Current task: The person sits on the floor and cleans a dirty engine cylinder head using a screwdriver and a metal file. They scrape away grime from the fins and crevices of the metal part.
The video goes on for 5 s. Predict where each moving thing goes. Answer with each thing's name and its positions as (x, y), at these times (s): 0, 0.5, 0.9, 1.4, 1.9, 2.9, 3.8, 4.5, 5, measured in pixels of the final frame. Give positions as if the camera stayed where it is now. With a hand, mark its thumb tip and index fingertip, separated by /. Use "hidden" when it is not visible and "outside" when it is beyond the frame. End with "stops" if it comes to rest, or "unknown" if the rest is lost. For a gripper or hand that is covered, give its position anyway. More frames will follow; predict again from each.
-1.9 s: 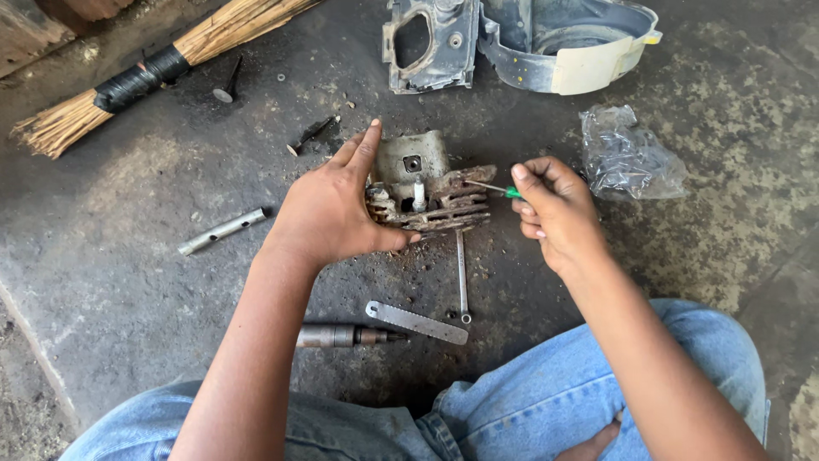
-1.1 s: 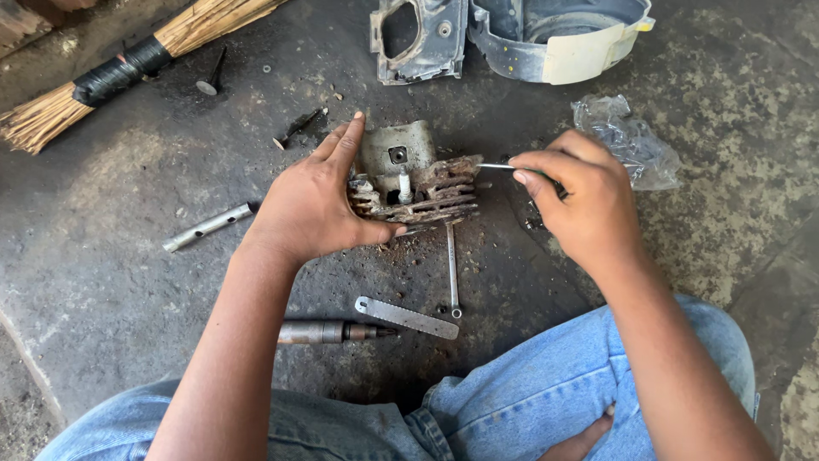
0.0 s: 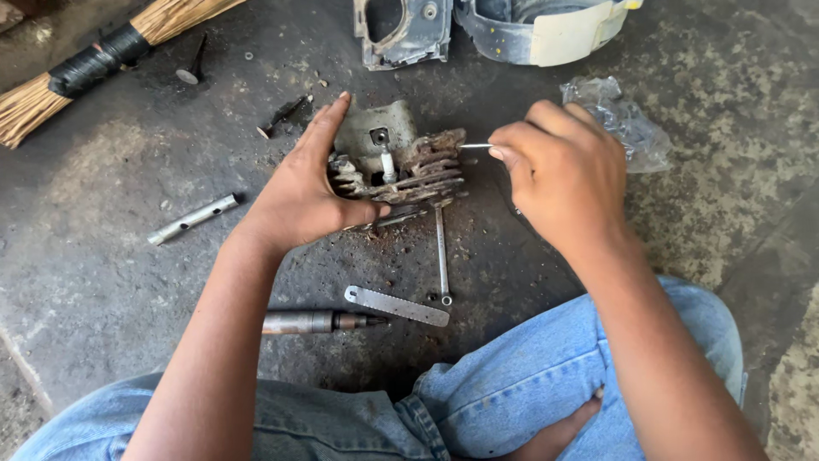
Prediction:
green-handled screwdriver: (504, 146) (498, 138) (494, 133) (507, 145) (503, 148) (499, 141) (471, 159) (506, 151) (499, 155)
left hand: (384, 214)/(342, 90) (383, 217)/(348, 93) (382, 220)/(349, 89) (381, 218)/(336, 88) (385, 217)/(344, 91) (389, 232)/(351, 92) (367, 227)/(357, 108) (360, 240)/(376, 129) (360, 238)/(371, 126)
right hand: (497, 149)/(499, 143) (499, 140)/(496, 136) (495, 137)/(494, 135) (506, 148)/(506, 144) (500, 148)/(503, 148) (497, 139)/(501, 142) (461, 154)/(472, 158) (505, 149)/(507, 152) (504, 155)/(502, 159)

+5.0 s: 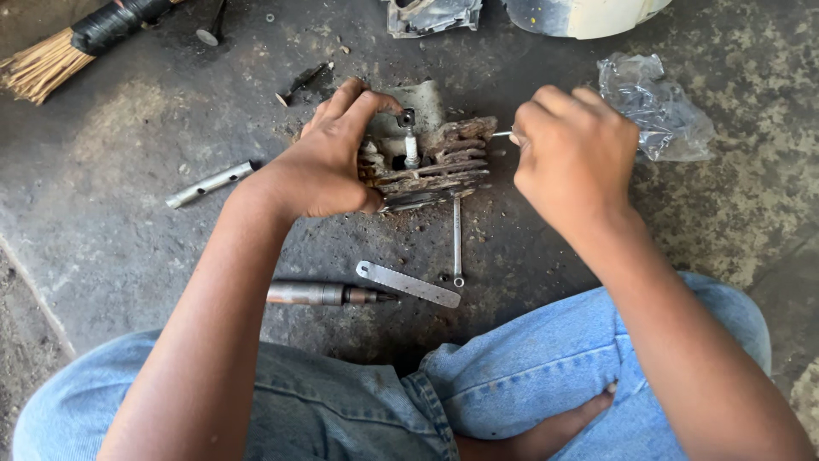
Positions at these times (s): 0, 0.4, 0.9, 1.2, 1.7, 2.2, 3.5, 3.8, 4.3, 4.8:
green-handled screwdriver: (526, 132) (526, 134) (530, 132) (520, 138) (384, 214) (538, 126) (530, 145) (545, 150) (551, 160) (537, 157)
left hand: (375, 212)/(393, 95) (379, 212)/(400, 90) (380, 215)/(401, 88) (369, 203)/(405, 85) (388, 206)/(404, 99) (410, 214)/(395, 70) (389, 131)/(351, 75) (390, 133)/(355, 77) (383, 133)/(352, 64) (383, 137)/(348, 60)
right hand: (531, 132)/(528, 137) (512, 134)/(519, 133) (532, 126)/(534, 132) (519, 141)/(522, 142) (403, 203)/(408, 215) (540, 140)/(538, 116) (657, 89)/(596, 142) (691, 104)/(618, 152) (645, 149)/(610, 171) (604, 140)/(581, 161)

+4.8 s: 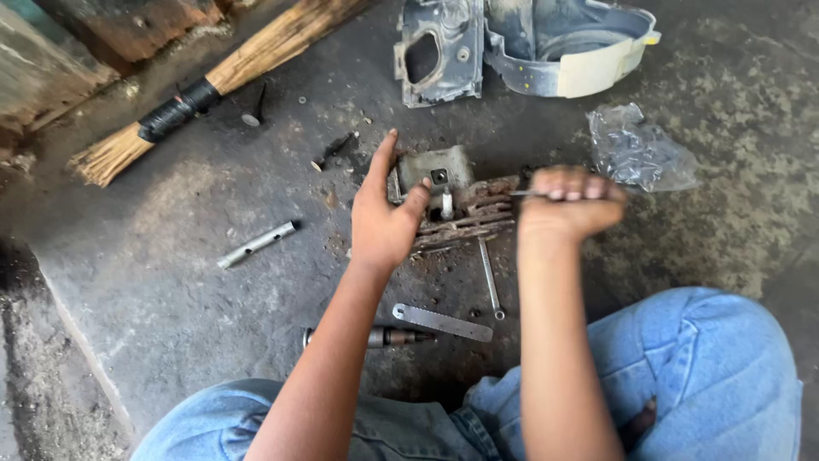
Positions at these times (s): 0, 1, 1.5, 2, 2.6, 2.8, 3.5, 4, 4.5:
green-handled screwdriver: (548, 193) (564, 172) (549, 183) (551, 175) (554, 173) (636, 149) (589, 180) (568, 182) (530, 193)
left hand: (424, 188)/(391, 130) (428, 191)/(402, 135) (431, 196)/(405, 140) (433, 193)/(405, 137) (428, 192)/(398, 135) (418, 188)/(387, 133) (429, 191)/(396, 135) stops
right hand: (602, 175)/(586, 194) (646, 153)/(620, 177) (635, 143)/(606, 178) (637, 120)/(614, 152) (659, 110)/(625, 141) (776, 115)/(718, 150) (683, 145)/(640, 171) (649, 136)/(608, 171) (578, 130)/(560, 181)

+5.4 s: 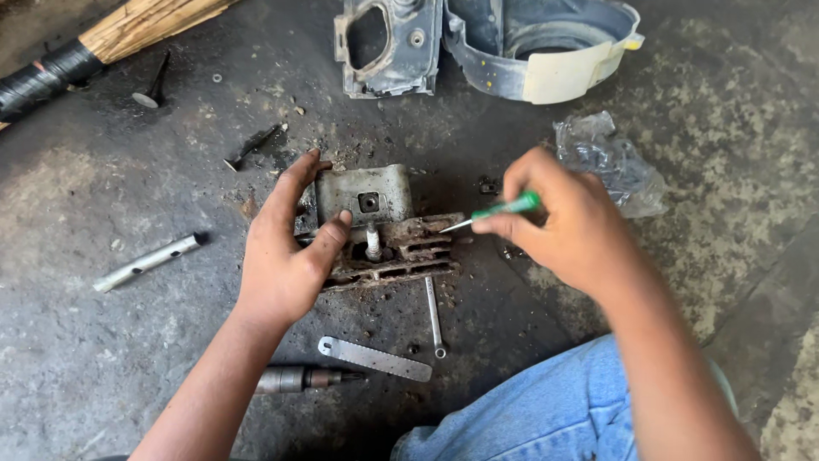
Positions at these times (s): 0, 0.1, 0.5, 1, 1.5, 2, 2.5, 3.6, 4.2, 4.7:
dirty finned engine cylinder head: (376, 229) (376, 227) (367, 227) (369, 227) (372, 224) (369, 222) (369, 226) (371, 225) (371, 219) (361, 222)
green-handled screwdriver: (484, 215) (484, 229) (468, 227) (472, 220) (474, 214) (464, 218) (460, 221) (488, 215) (470, 220) (469, 214)
left hand: (342, 222)/(310, 152) (342, 220)/(308, 151) (333, 219)/(300, 154) (335, 218)/(300, 156) (335, 221)/(305, 152) (327, 219)/(296, 151) (328, 219)/(298, 150) (328, 222)/(302, 147) (327, 216)/(310, 148) (311, 215)/(310, 151)
right hand: (475, 214)/(501, 198) (490, 243)/(511, 227) (443, 234)/(456, 225) (463, 231)/(483, 222) (478, 222)/(493, 215) (454, 219)/(464, 219) (459, 220)/(467, 219) (488, 187)/(511, 216) (476, 197)/(478, 238) (476, 185)/(484, 222)

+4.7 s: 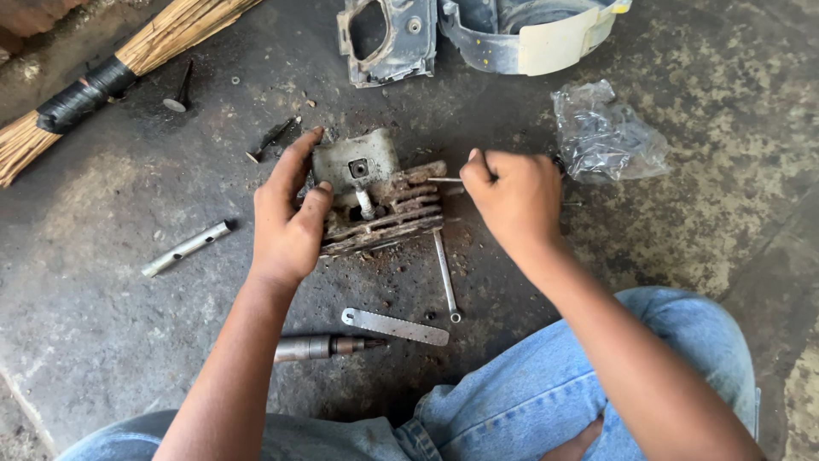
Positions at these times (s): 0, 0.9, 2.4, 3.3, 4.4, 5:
dirty finned engine cylinder head: (369, 193) (378, 199) stops
green-handled screwdriver: (471, 181) (519, 151) (493, 161) (504, 152) (545, 117) (532, 125)
left hand: (322, 189)/(317, 130) (313, 182)/(304, 130) (320, 187)/(296, 120) (315, 184)/(296, 122) (348, 177)/(333, 123) (408, 252)/(377, 181)
right hand: (476, 151)/(486, 187) (508, 150)/(514, 137) (555, 96)/(534, 145) (609, 69)/(577, 131) (613, 64)/(580, 92) (532, 97)/(536, 80)

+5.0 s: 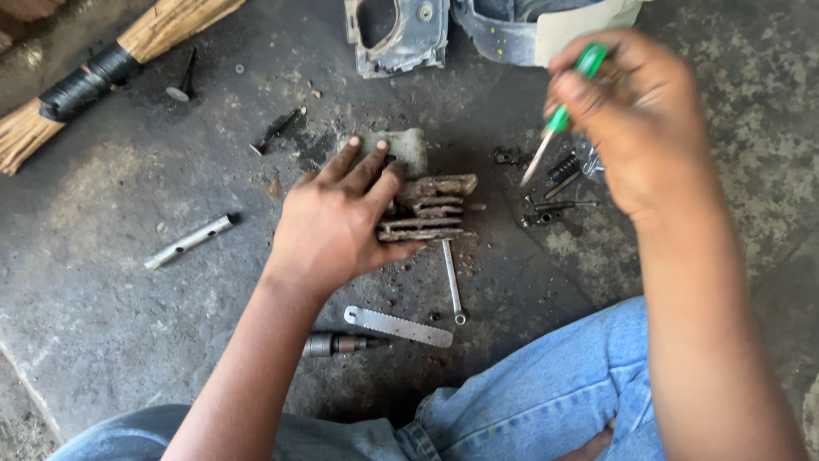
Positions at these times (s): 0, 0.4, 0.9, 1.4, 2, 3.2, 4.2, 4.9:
dirty finned engine cylinder head: (397, 190) (396, 184) (392, 177) (392, 168) (396, 171) (390, 174) (398, 183) (394, 180)
green-handled screwdriver: (559, 118) (499, 149) (509, 179) (478, 183) (501, 161) (490, 179) (558, 144) (495, 178)
left hand: (421, 248)/(391, 174) (421, 242)/(390, 168) (424, 235)/(392, 157) (431, 214)/(380, 152) (424, 187)/(380, 117) (384, 160)/(335, 90) (390, 201)/(386, 177) (351, 186)/(357, 128)
right hand: (561, 87)/(566, 69) (490, 129)/(520, 121) (506, 180)/(509, 181) (475, 190)/(486, 196) (505, 169)/(502, 154) (491, 181)/(497, 180) (572, 100)/(557, 141) (492, 147)/(497, 190)

